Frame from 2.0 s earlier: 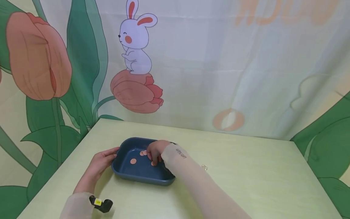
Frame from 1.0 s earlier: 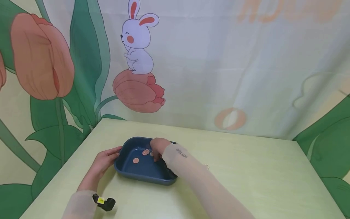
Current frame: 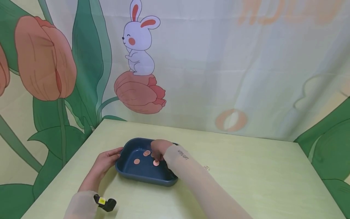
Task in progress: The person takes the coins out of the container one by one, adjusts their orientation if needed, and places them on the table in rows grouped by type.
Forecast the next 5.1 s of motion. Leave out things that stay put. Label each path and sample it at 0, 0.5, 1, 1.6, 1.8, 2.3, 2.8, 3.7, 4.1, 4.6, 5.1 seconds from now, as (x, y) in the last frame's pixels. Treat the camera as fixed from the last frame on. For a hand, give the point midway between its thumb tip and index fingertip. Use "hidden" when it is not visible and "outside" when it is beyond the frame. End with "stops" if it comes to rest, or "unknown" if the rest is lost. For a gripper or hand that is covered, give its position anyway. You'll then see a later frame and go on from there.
copper coin: (156, 163) (155, 161) (152, 153) (161, 156) (167, 158) (181, 164) (194, 173) (195, 177) stops
right hand: (158, 156) (157, 154) (156, 148) (165, 152) (171, 154) (183, 161) (196, 169) (196, 173) (195, 173) (197, 173) (189, 151)

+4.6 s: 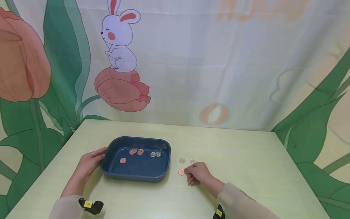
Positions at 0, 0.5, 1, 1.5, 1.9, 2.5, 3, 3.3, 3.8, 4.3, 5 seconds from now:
copper coin: (123, 161) (123, 161) (123, 161) (123, 161) (123, 161) (123, 160) (123, 160) (123, 159) (125, 158) (122, 153) (147, 151)
right hand: (184, 167) (176, 147) (150, 141) (135, 141) (129, 149) (126, 155) (127, 156) (128, 155) (128, 152) (126, 148) (149, 146)

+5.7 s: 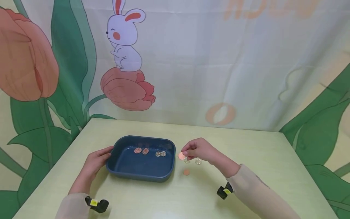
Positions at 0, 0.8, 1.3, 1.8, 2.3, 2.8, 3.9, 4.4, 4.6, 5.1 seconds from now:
copper coin: (182, 156) (197, 169) (200, 173) (199, 173) (198, 172) hidden (198, 173) stops
right hand: (182, 150) (197, 162) (199, 166) stops

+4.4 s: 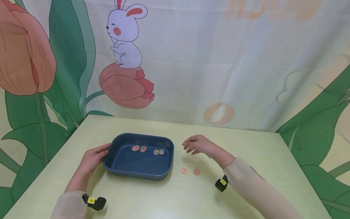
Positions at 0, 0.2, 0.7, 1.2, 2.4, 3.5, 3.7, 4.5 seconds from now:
copper coin: (136, 148) (136, 148) (136, 148) (136, 148) (136, 152) (135, 156) (134, 154) (135, 147)
right hand: (183, 143) (170, 138) (148, 133) (140, 137) (140, 149) (138, 149) (137, 148) (140, 143)

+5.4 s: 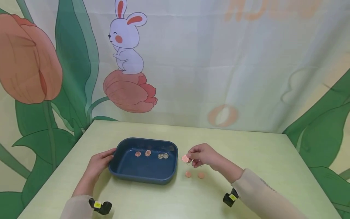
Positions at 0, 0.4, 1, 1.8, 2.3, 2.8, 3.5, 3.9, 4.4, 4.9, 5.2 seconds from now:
copper coin: (185, 158) (197, 164) (214, 173) (217, 177) stops
right hand: (186, 153) (197, 159) (214, 168) (216, 172) (215, 171) (215, 170) (212, 160) (195, 148) (169, 140) (158, 144) (151, 149)

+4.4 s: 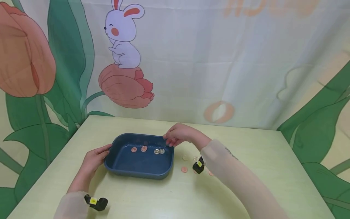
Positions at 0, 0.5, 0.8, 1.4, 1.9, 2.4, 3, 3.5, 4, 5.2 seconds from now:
copper coin: (144, 148) (144, 148) (144, 148) (144, 154) (144, 157) (144, 157) (139, 158) (139, 158) stops
right hand: (166, 136) (155, 140) (148, 145) (147, 151) (147, 153) (146, 150) (143, 150) (142, 153) stops

